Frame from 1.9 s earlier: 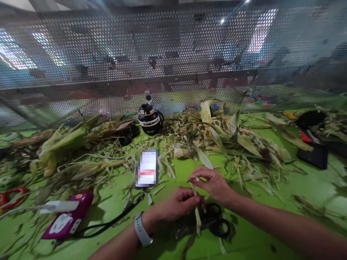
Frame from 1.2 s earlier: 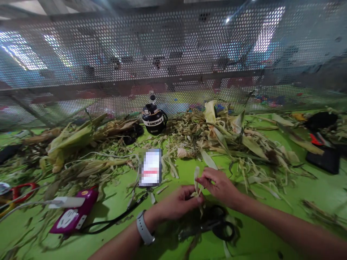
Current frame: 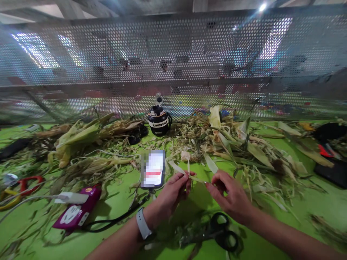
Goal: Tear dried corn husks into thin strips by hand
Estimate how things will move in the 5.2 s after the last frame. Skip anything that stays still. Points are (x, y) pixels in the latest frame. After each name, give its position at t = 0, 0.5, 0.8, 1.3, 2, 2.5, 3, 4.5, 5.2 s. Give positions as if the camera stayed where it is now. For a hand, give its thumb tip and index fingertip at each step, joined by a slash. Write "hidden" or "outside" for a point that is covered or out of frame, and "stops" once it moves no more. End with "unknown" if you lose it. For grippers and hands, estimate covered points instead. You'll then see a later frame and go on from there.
pale corn husk strip: (190, 176) (192, 181) (191, 181) (198, 195) (201, 205) (199, 197) (195, 182) stops
left hand: (191, 174)/(194, 177) (198, 183)/(195, 188) (196, 181)/(189, 186) (202, 194)/(202, 202) (209, 207)/(210, 218) (202, 189)/(202, 202) (195, 178)/(202, 184) (199, 186)/(199, 180) (200, 187)/(197, 180)
right hand: (206, 186)/(210, 189) (201, 190)/(207, 198) (204, 188)/(210, 196) (202, 182)/(211, 195) (199, 184)/(197, 191) (202, 184)/(209, 195) (218, 165)/(213, 175) (203, 185)/(201, 186) (201, 183)/(202, 186)

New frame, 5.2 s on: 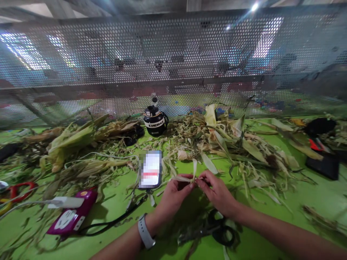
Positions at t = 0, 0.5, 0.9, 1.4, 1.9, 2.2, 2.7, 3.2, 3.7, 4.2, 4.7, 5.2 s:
left hand: (196, 184)/(193, 178) (192, 179)/(190, 175) (193, 191)/(195, 193) (194, 185)/(194, 179) (193, 186)/(195, 183) (197, 186)/(194, 182) (194, 184)/(191, 177) (194, 183)/(192, 178) (191, 179)/(190, 177) (195, 183)/(194, 182) (199, 189)/(196, 186) (195, 182)/(191, 183)
right hand: (197, 180)/(198, 183) (200, 188)/(196, 187) (199, 186)/(199, 188) (196, 181)/(198, 184) (196, 182)/(200, 185) (198, 179)/(199, 175) (195, 196)/(187, 188) (200, 181)/(201, 187) (200, 182)/(199, 177) (202, 190)/(198, 190) (199, 180)/(199, 184) (201, 182)/(199, 183)

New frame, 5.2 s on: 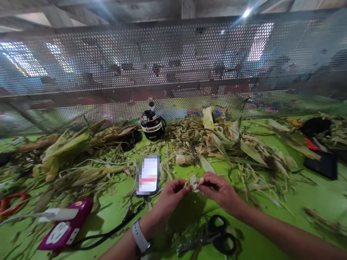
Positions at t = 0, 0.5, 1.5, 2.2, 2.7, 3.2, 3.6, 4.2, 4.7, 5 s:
pale corn husk strip: (193, 185) (191, 190) (193, 195) (193, 197) (193, 192) (199, 190) (200, 190) (197, 198) (193, 192) (193, 191)
left hand: (193, 188)/(189, 188) (196, 192)/(194, 191) (197, 199)/(193, 195) (200, 202)/(194, 199) (197, 198)/(193, 194) (197, 192)/(198, 195) (196, 191)/(188, 202) (199, 196)/(200, 202) (199, 196)/(199, 201) (198, 193)/(200, 196)
right hand: (199, 188)/(197, 188) (195, 191)/(191, 193) (198, 196)/(193, 185) (197, 198)/(191, 190) (198, 186)/(196, 185) (202, 179)/(203, 183) (203, 181)/(202, 183) (198, 189)/(197, 193) (198, 185)/(202, 194) (199, 185)/(204, 195)

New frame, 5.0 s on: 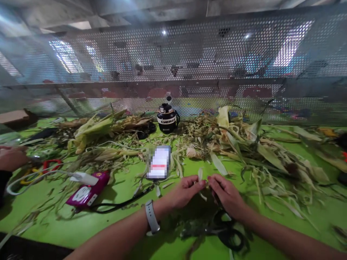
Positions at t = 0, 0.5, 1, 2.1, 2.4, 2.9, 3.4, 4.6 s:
pale corn husk strip: (202, 182) (200, 176) (198, 177) (209, 197) (208, 202) (211, 197) (202, 184) (199, 176)
left hand: (207, 183)/(208, 188) (201, 177)/(200, 186) (202, 175)/(197, 183) (219, 208)/(219, 216) (219, 211)/(215, 221) (217, 205)/(205, 212) (207, 182)/(207, 191) (204, 178)/(200, 184)
right hand: (209, 178)/(213, 189) (211, 178)/(214, 191) (210, 179)/(215, 192) (214, 185)/(217, 199) (207, 193)/(216, 203) (208, 182)/(217, 195) (209, 184)/(218, 196) (208, 182)/(213, 195)

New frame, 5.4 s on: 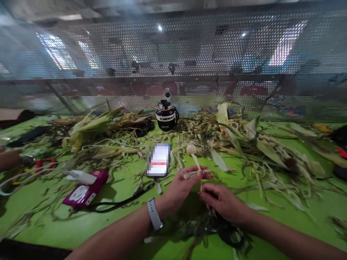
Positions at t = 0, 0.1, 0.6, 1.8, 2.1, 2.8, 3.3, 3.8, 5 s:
pale corn husk strip: (199, 173) (199, 174) (206, 186) (208, 190) (209, 194) (208, 193) (204, 182) (203, 172) (194, 168)
left hand: (205, 174)/(207, 171) (205, 173)/(206, 170) (215, 190)/(213, 192) (214, 190)/(209, 203) (216, 198)/(210, 207) (218, 206)/(214, 211) (211, 184)/(211, 194) (205, 174)/(208, 181) (201, 170)/(198, 169)
right hand: (198, 193)/(206, 204) (200, 195)/(209, 206) (212, 173)/(219, 190) (210, 173)/(210, 176) (208, 175)/(220, 186) (206, 183)/(205, 182) (213, 170)/(209, 171) (220, 162)/(217, 173) (205, 182)/(205, 186)

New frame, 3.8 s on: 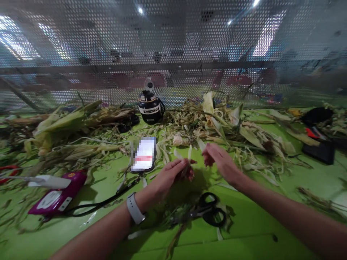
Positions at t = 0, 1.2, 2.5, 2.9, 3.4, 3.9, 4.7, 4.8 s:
pale corn husk strip: (188, 160) (180, 157) (189, 162) (184, 158) (189, 165) (191, 166) (193, 163) (194, 163)
left hand: (190, 162)/(193, 168) (185, 158)/(184, 157) (191, 166)/(189, 163) (187, 161)/(185, 159) (187, 172)/(191, 173) (194, 173)/(190, 164) (192, 170)/(189, 163) (192, 170)/(189, 164)
right hand: (204, 148)/(203, 160) (191, 169)/(191, 173) (194, 164)/(194, 167) (196, 168)/(191, 165) (196, 166)/(196, 168) (193, 165)/(195, 168) (195, 165)/(196, 159) (195, 164)/(196, 160)

